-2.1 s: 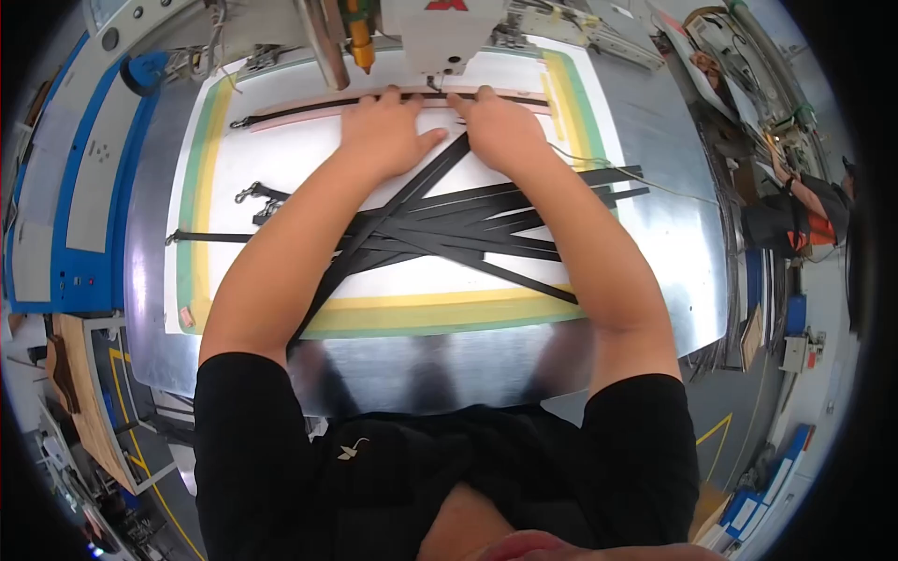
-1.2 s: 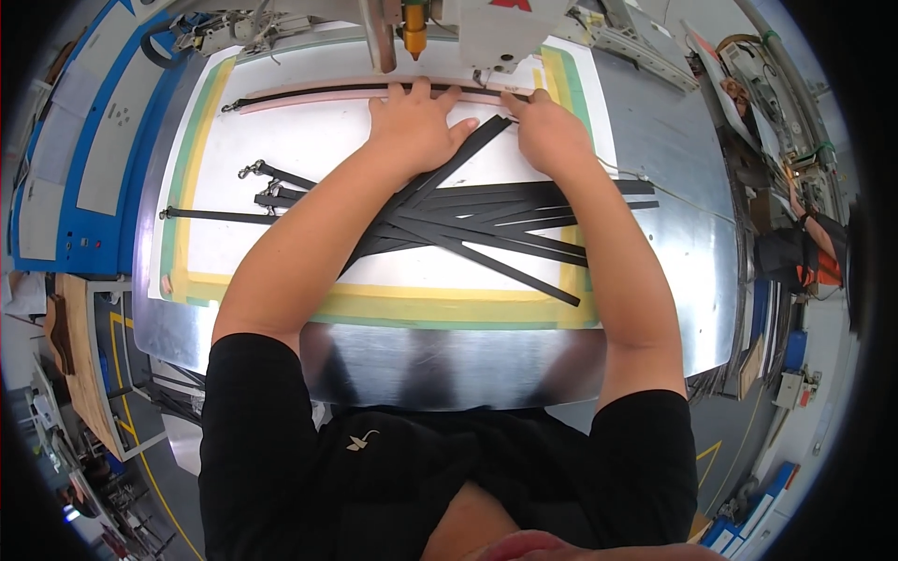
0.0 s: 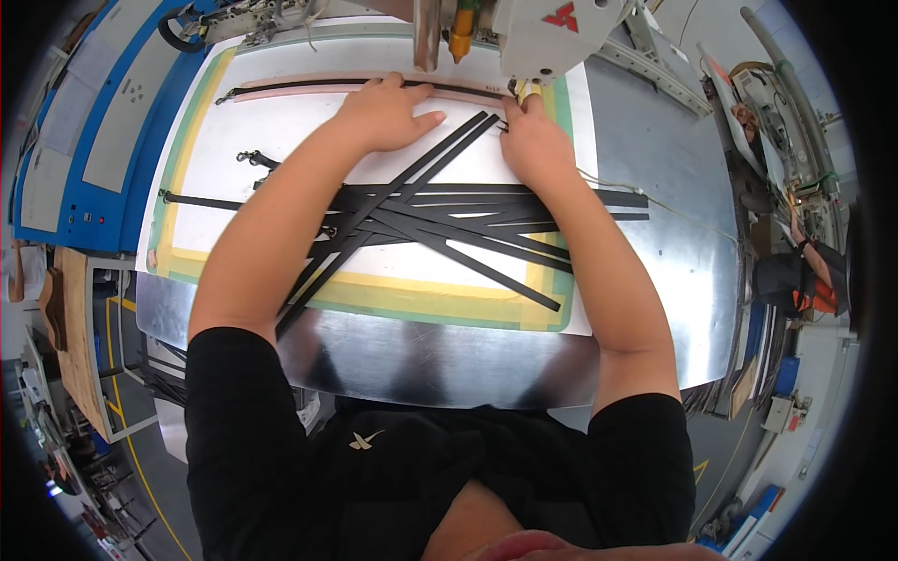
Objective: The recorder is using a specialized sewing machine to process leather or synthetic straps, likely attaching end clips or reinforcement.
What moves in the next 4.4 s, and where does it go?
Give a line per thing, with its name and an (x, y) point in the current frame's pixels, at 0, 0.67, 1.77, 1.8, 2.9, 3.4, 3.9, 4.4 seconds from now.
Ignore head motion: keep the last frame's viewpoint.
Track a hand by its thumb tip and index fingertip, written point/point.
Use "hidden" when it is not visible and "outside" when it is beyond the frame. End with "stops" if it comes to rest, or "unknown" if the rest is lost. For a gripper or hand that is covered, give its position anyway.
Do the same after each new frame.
white sewing template with taped border: (376, 171) (387, 152) (379, 153) (380, 151) (369, 162) (358, 155) (338, 145) (328, 156)
black strap with snap hook: (368, 81) (390, 74) (380, 74) (381, 73) (382, 70) (392, 73) (385, 62) (373, 64)
small thread snips on a cord: (508, 128) hidden (542, 93) (542, 96) (548, 101) (348, 79) (336, 75) (320, 84)
left hand: (437, 116)/(423, 88) (269, 106)/(265, 81) (268, 98)/(260, 78) (268, 98)/(259, 79) (281, 111)/(273, 78) (292, 135)/(301, 91) (293, 111)/(289, 69) (286, 106)/(283, 67)
right hand: (514, 129)/(510, 101) (540, 123)/(540, 99) (542, 103)/(539, 81) (541, 106)/(537, 83) (539, 96)/(533, 88) (350, 81)/(349, 78) (337, 73)/(342, 71) (322, 80)/(321, 77)

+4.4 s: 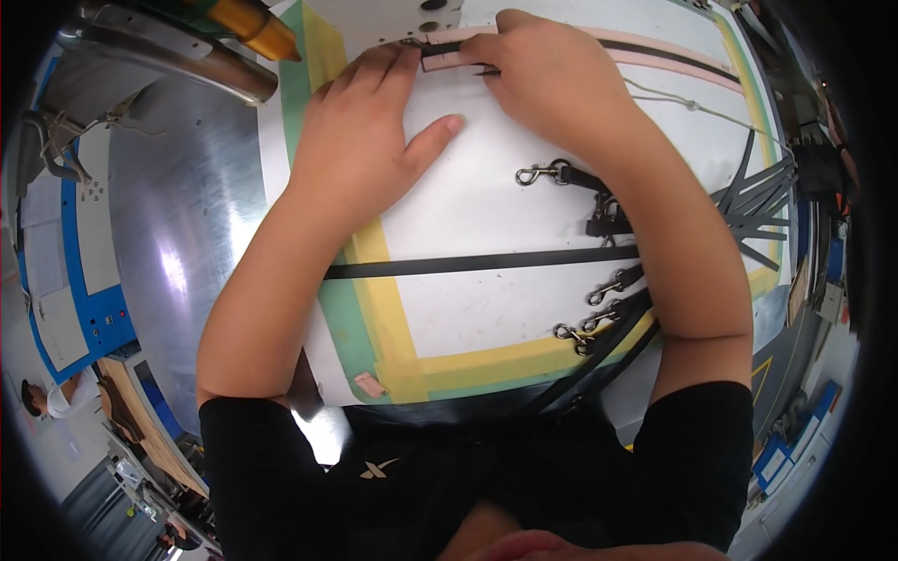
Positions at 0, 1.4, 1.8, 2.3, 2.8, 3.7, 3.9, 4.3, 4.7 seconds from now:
white sewing template with taped border: (554, 189) (554, 189) (554, 189) (555, 201) (575, 200) (579, 186) (581, 182) (560, 187) (557, 187)
black strap with snap hook: (610, 45) (597, 50) (602, 54) (604, 58) (629, 67) (595, 66) (597, 69) (577, 65) (568, 61)
left hand: (444, 117)/(408, 48) (449, 125)/(403, 56) (453, 129)/(403, 56) (457, 132)/(411, 60) (466, 132)/(423, 70) (488, 129)/(445, 80) (529, 128)/(480, 70) (533, 129)/(472, 76) (574, 126)/(524, 66)
right hand: (501, 66)/(484, 60) (494, 74)/(463, 66) (494, 80)/(461, 66) (496, 78)/(455, 59) (511, 83)/(488, 67) (584, 86)/(548, 68) (580, 89)/(543, 67) (639, 94)/(603, 72) (625, 99)/(589, 68)

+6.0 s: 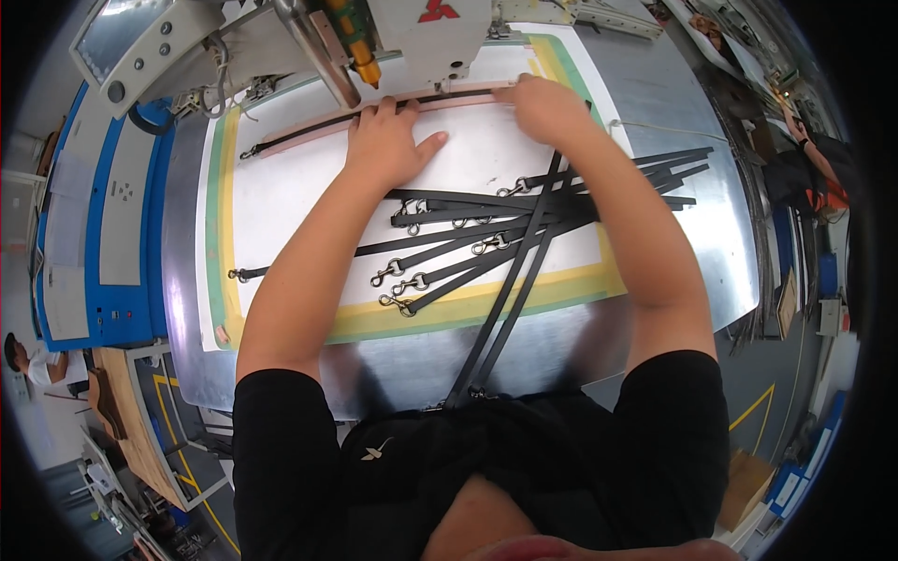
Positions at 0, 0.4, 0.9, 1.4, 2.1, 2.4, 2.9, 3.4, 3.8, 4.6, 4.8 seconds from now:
white sewing template with taped border: (410, 189) (405, 188) (401, 192) (393, 197) (402, 204) stops
black strap with snap hook: (400, 104) (387, 109) (386, 113) (372, 115) (366, 121) (367, 119) (344, 188) (352, 245) (341, 256) (314, 243) (153, 361)
small thread snips on a cord: hidden hidden hidden (519, 116) (517, 120) (516, 121) (514, 123) (491, 127) (513, 119) (602, 175) (605, 177)
left hand: (440, 139)/(412, 108) (463, 139)/(432, 108) (496, 140)/(464, 101) (495, 142)/(467, 103) (240, 160)/(221, 160) (233, 158)/(217, 176) (207, 286)/(213, 312) (237, 368)/(252, 377) (234, 365)/(247, 374) (335, 225)/(326, 214) (105, 347)/(89, 337)
right hand: (527, 105)/(499, 95) (538, 106)/(511, 95) (536, 110)/(512, 98) (536, 121)/(505, 104) (529, 125)/(508, 116) (530, 126)/(503, 115) (525, 131)/(518, 121) (509, 132)/(492, 118) (525, 126)/(510, 107) (594, 174)/(591, 155) (596, 176)/(593, 157)

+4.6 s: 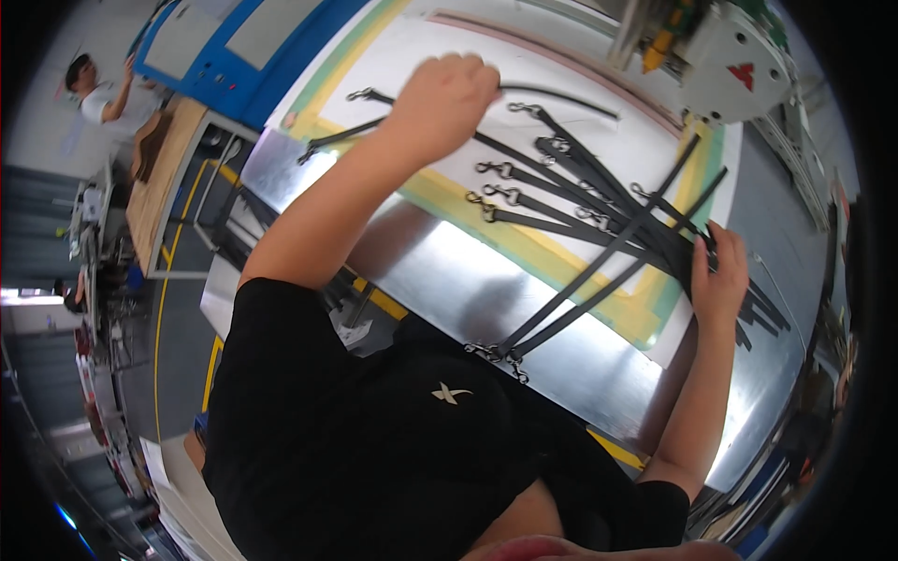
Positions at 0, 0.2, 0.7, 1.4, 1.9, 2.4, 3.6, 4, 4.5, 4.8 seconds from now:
black strap with snap hook: (456, 95) (238, 81) (188, 217) hidden hidden hidden hidden hidden hidden hidden
black strap with snap hook: (727, 260) (727, 260) (727, 260) (727, 260) (727, 260) (727, 260) (726, 252) (677, 184) (631, 174) (632, 182)
black strap with snap hook: (610, 250) (610, 250) (610, 250) (610, 250) (610, 250) (614, 270) hidden hidden hidden hidden
black strap with snap hook: (526, 161) (526, 161) (526, 161) (526, 161) (526, 161) (526, 161) (544, 174) (610, 223) hidden hidden
bunch of black straps with hooks: (638, 231) (638, 231) (638, 231) (638, 231) (641, 229) (635, 237) (635, 237) (620, 237) (633, 238) (631, 242)
left hand: (485, 95)/(484, 82) (210, 37)/(200, 28) (147, 183)/(150, 181) (310, 264)/(305, 246) (528, 336)/(507, 296) (490, 298)/(492, 286) (376, 127)/(372, 101) (435, 173)/(452, 140) (486, 125)/(478, 118) (494, 127)/(490, 119)
right hand: (704, 240)/(712, 223) (703, 244)/(711, 228) (706, 235)/(712, 219) (702, 247)/(712, 231) (664, 286)/(678, 256) (624, 284)/(615, 269) (696, 228)/(701, 222) (634, 157)/(632, 140) (733, 264)/(733, 243) unknown

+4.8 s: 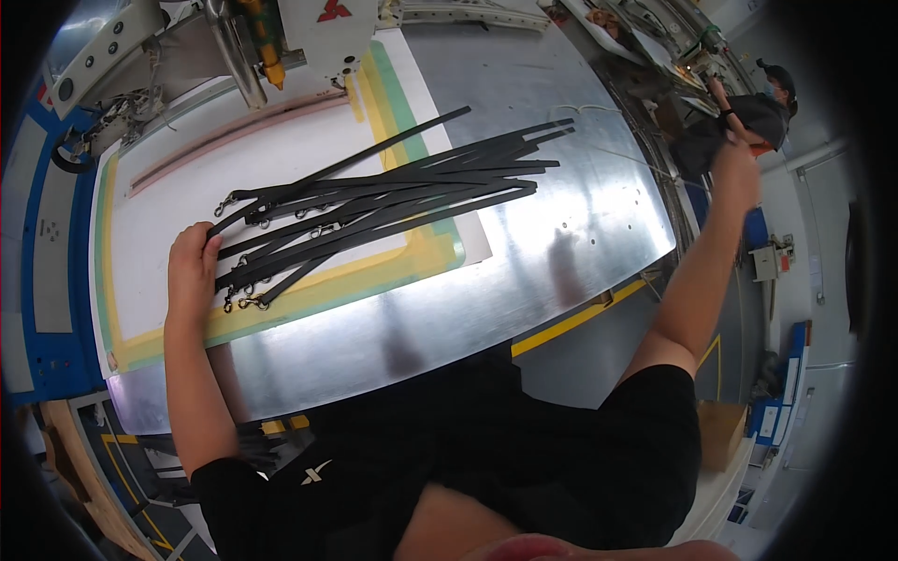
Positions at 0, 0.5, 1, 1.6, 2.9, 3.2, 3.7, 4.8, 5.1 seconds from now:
white sewing template with taped border: (274, 203) (274, 203) (274, 203) (274, 203) (278, 208) (291, 212) (341, 195) (347, 188) (340, 194)
black strap with snap hook: (337, 165) (336, 167) (331, 169) (313, 173) (279, 195) (259, 199) (311, 159) (346, 118) (347, 115)
bunch of black straps with hooks: (379, 203) (382, 200) (367, 209) (332, 227) (321, 244) (336, 246) (355, 220) (331, 192) (331, 192)
left hand: (215, 234)/(209, 231) (210, 233)/(208, 225) (215, 234)/(213, 226) (196, 240)/(193, 238) (183, 259)/(182, 254) (176, 258)/(178, 252) (224, 189)/(223, 189) (260, 156)/(262, 136) (264, 162)/(270, 139)
right hand: (731, 136)/(733, 142) (585, 111)/(575, 112) (498, 121)/(492, 129) (498, 186)/(489, 178) (487, 183)/(502, 153) (428, 270)/(409, 181) (388, 235)/(379, 194) (325, 125)/(309, 125) (327, 121)/(305, 123)

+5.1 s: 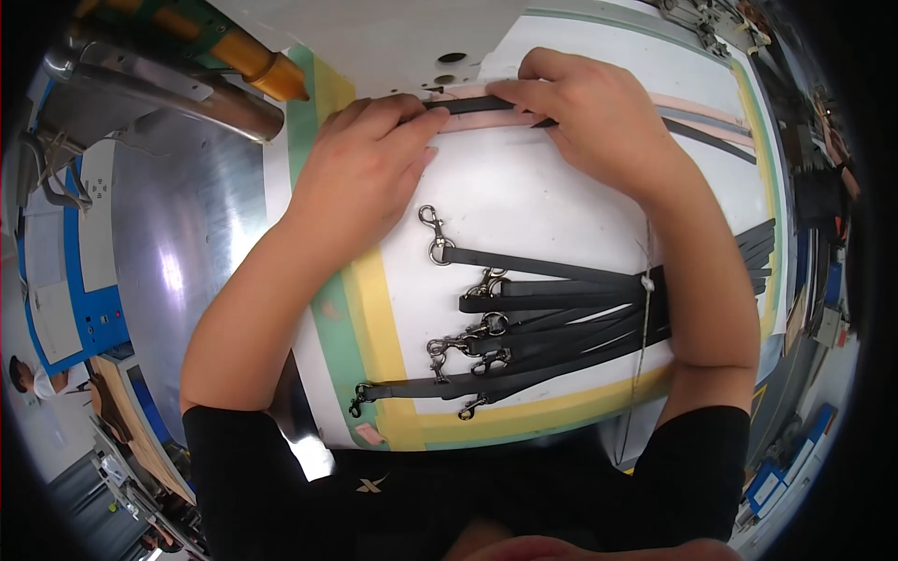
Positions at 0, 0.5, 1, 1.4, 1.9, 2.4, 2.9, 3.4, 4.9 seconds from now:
black strap with snap hook: (589, 109) (597, 107) (606, 101) (605, 101) (613, 105) (607, 102) (574, 100) (601, 108) (589, 106)
small thread snips on a cord: (547, 122) (539, 129) (523, 132) (523, 131) (518, 127) (543, 74) hidden hidden hidden
left hand: (424, 152)/(441, 113) (390, 140)/(428, 107) (392, 135)/(427, 112) (385, 133)/(413, 108) (389, 144)/(434, 113) (389, 140)/(439, 108) (396, 135)/(444, 101) (377, 145)/(420, 111) (418, 152)/(434, 109)
right hand: (549, 104)/(505, 93) (530, 110)/(493, 109) (515, 115)/(484, 114) (511, 113)/(475, 109) (508, 119)/(482, 105) (522, 83)/(514, 55) (515, 96)/(542, 46) (672, 118)/(704, 93) (611, 98)/(600, 77)

